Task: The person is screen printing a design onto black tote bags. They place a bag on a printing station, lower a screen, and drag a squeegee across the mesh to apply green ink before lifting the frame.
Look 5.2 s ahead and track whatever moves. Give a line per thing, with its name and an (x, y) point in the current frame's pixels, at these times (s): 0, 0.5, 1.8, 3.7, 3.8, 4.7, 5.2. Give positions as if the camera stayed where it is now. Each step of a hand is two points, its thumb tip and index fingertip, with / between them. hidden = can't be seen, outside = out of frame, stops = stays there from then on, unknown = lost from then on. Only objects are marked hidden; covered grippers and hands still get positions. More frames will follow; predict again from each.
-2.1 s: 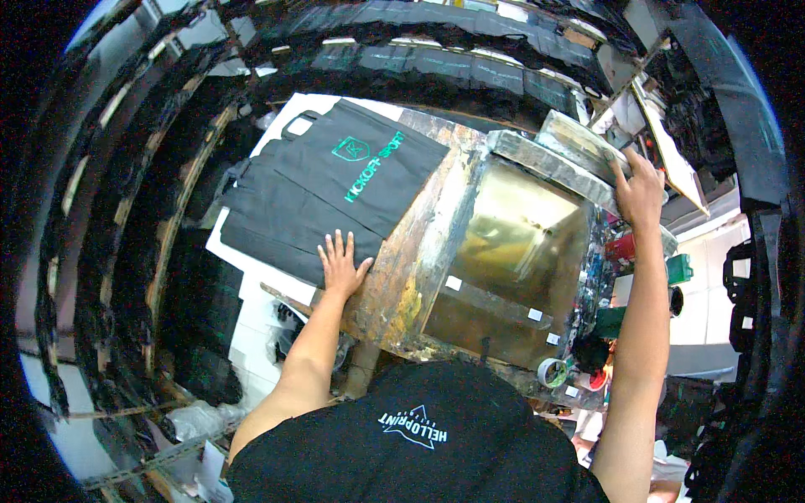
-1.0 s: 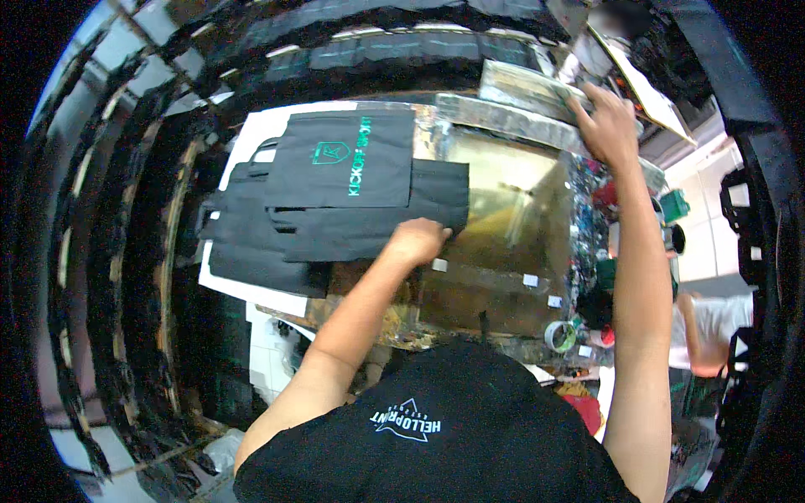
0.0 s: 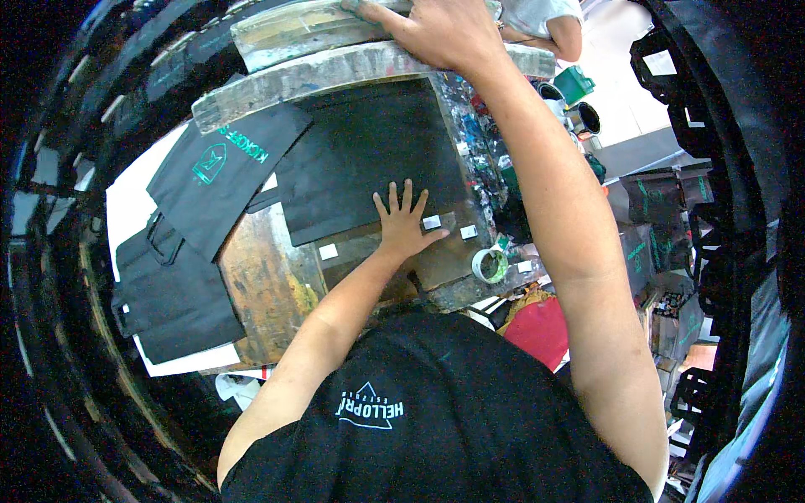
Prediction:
wooden screen printing frame with green mesh: (365, 69) (330, 74) (361, 153) (371, 156) stops
wooden squeegee: (333, 28) (340, 46) (372, 177) (339, 88) (341, 86) (362, 159) (380, 232)
black tote bag: (367, 161) (369, 164) (266, 187) stops
left hand: (445, 233)/(424, 191) (437, 266)/(413, 217) (283, 251)/(317, 236) (331, 95)/(307, 78) (332, 97)/(306, 83) (348, 176)/(319, 168) (356, 247)/(339, 232)
right hand: (351, 1)/(408, 9) (368, 4)/outside (412, 185)/(396, 151) (379, 88)/(374, 74) (378, 88)/(374, 75) (401, 159)/(398, 146) (422, 220)/(417, 211)

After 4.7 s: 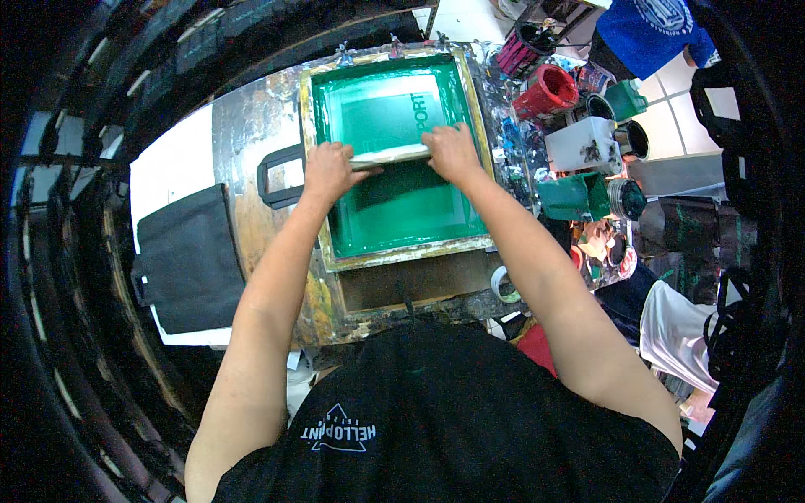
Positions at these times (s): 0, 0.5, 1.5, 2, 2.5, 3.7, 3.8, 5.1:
wooden screen printing frame with green mesh: (396, 157) (396, 157) (394, 158) (396, 149) (401, 79) (376, 47) (391, 47) (380, 52)
wooden squeegee: (390, 156) (401, 235) (400, 238) (396, 215) (355, 45) (334, 6) (349, 10) (380, 10)
left hand: (373, 173)/(344, 162) (375, 247)/(359, 231) (352, 269)/(323, 236) (343, 252)/(305, 215) (298, 172)/(262, 158) (161, 222)/(149, 230) (177, 232)/(161, 241) (249, 298)/(228, 288)
right hand: (432, 159)/(429, 145) (446, 227)/(442, 218) (431, 244)/(417, 227) (443, 221)/(428, 197) (384, 41)/(426, 4) (382, 1)/outside (400, 7)/outside (436, 11)/outside

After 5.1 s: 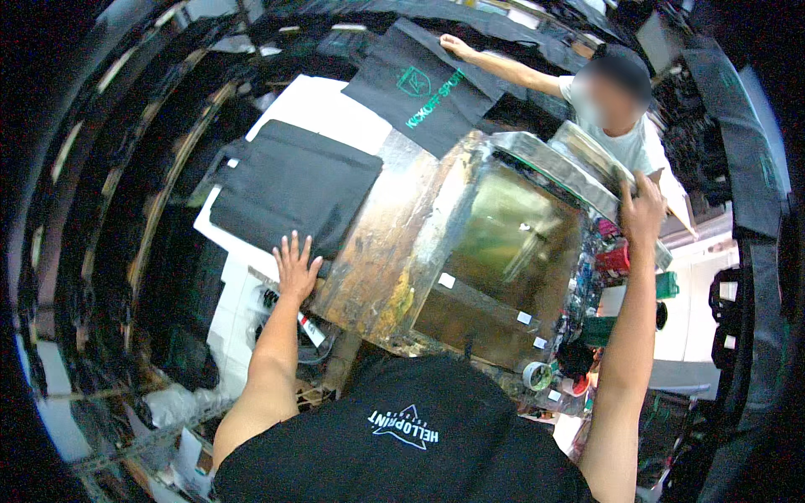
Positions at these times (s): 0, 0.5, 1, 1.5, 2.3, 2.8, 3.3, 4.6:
wooden screen printing frame with green mesh: (566, 174) (586, 192) (588, 194) (586, 197) (607, 196) (598, 193) (586, 228) (521, 242)
wooden squeegee: (597, 157) (594, 161) (592, 160) (589, 164) (600, 156) (595, 158) (570, 220) (515, 219)
black tote bag: (296, 191) (295, 188) (357, 191) (405, 199) (505, 239) (505, 246) (441, 193) (441, 193)
left hand: (319, 259)/(308, 237) (298, 229)/(294, 220) (413, 230)/(405, 218) (429, 278)/(424, 239) (507, 328)/(518, 288) (506, 342)/(516, 301) (433, 195)/(465, 190) (414, 256)/(421, 272)
right hand: (623, 179)/(634, 175) (609, 174)/(625, 176) (612, 177)/(627, 177) (609, 177)/(624, 175) (620, 157)/(632, 176) (615, 159)/(629, 179) (569, 226)/(593, 215) (536, 236)/(536, 222)

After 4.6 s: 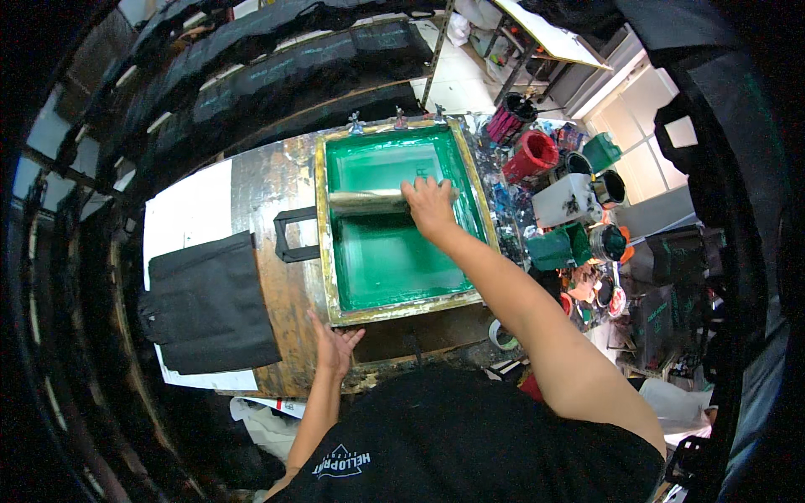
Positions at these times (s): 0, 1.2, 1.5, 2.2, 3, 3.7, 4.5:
wooden squeegee: (384, 201) (376, 141) (370, 152) (377, 151) (385, 170) (409, 273) (407, 297)
left hand: (307, 312)/(335, 308) (307, 317)/(335, 322) (303, 317)/(335, 319) (352, 242)/(348, 249) (377, 180)/(350, 176) (398, 288)/(371, 281) (358, 330)/(327, 301)
right hand: (417, 201)/(407, 188) (402, 141)/(393, 128) (399, 143)/(388, 134) (412, 151)/(402, 139) (421, 165)/(414, 163) (447, 273)/(439, 263) (437, 303)/(427, 288)

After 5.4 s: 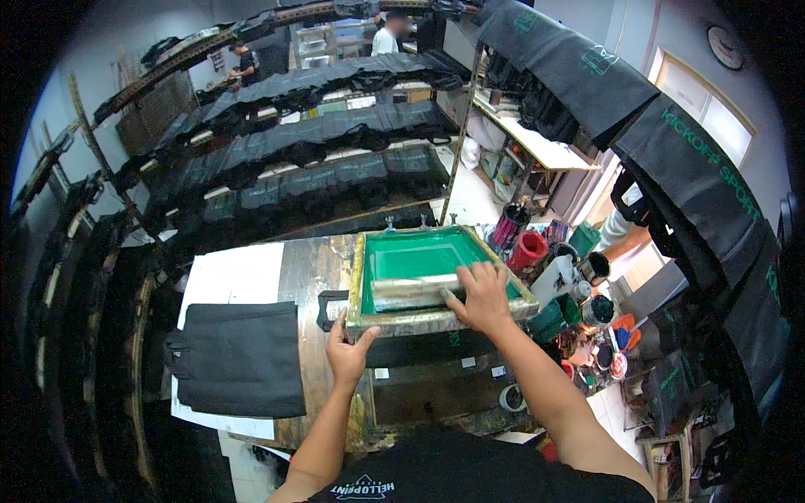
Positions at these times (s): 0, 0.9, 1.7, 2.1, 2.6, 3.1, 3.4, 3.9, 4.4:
wooden screen printing frame with green mesh: (434, 270) (434, 251) (434, 245) (432, 242) (434, 243) (435, 245) (429, 247) (438, 244) (440, 244)
wooden squeegee: (425, 290) (420, 217) stops
black tote bag: (421, 346) (424, 316) (336, 285) (336, 285) (336, 285) (336, 285) hidden hidden hidden
black tote bag: (239, 358) (239, 358) (239, 358) (239, 358) (239, 358) (241, 356) (236, 356) (231, 345) (372, 325)
left hand: (375, 328)/(348, 306) (371, 345)/(365, 343) (276, 360)/(255, 354) (289, 401)/(264, 385) (282, 399)/(267, 386) (293, 401)/(268, 384) (295, 400)/(277, 385) (263, 363)/(260, 355) (417, 384)/(394, 351)
right hand: (449, 295)/(461, 274) (442, 218)/(459, 199) (448, 217)/(463, 199) (455, 214)/(466, 194) (454, 215)/(467, 198) (451, 215)/(465, 200) (446, 216)/(462, 199) (450, 212)/(467, 201) (443, 212)/(461, 193)

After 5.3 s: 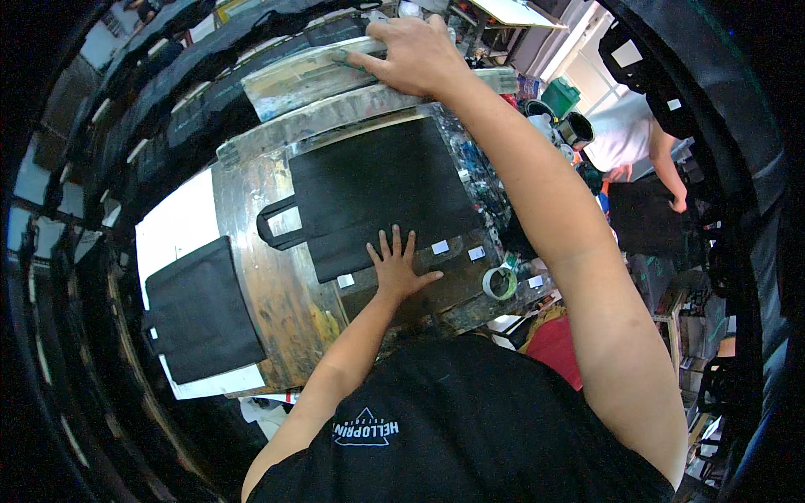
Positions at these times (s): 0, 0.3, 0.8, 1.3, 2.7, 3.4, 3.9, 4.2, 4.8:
wooden screen printing frame with green mesh: (358, 111) (359, 110) (372, 174) (377, 186) stops
wooden squeegee: (327, 78) (323, 75) (368, 205) (380, 224) (343, 127) (349, 118) (357, 136) (369, 168) (396, 248)
black tote bag: (381, 195) (381, 195) (278, 223) stops
left hand: (440, 275)/(410, 231) (437, 286)/(413, 239) (272, 278)/(317, 253) (302, 285)/(337, 275) (321, 290)/(363, 312) (342, 128)/(317, 122) (347, 144)/(322, 145) (359, 178)/(334, 178) (387, 261)/(361, 259)
right hand: (351, 59)/(376, 38) (349, 60)/(375, 39) (413, 202)/(404, 171) (422, 225)/(410, 196) (375, 122)/(360, 101) (379, 115)/(370, 108) (391, 135)/(384, 125) (405, 167)/(396, 155) (435, 245)/(427, 233)

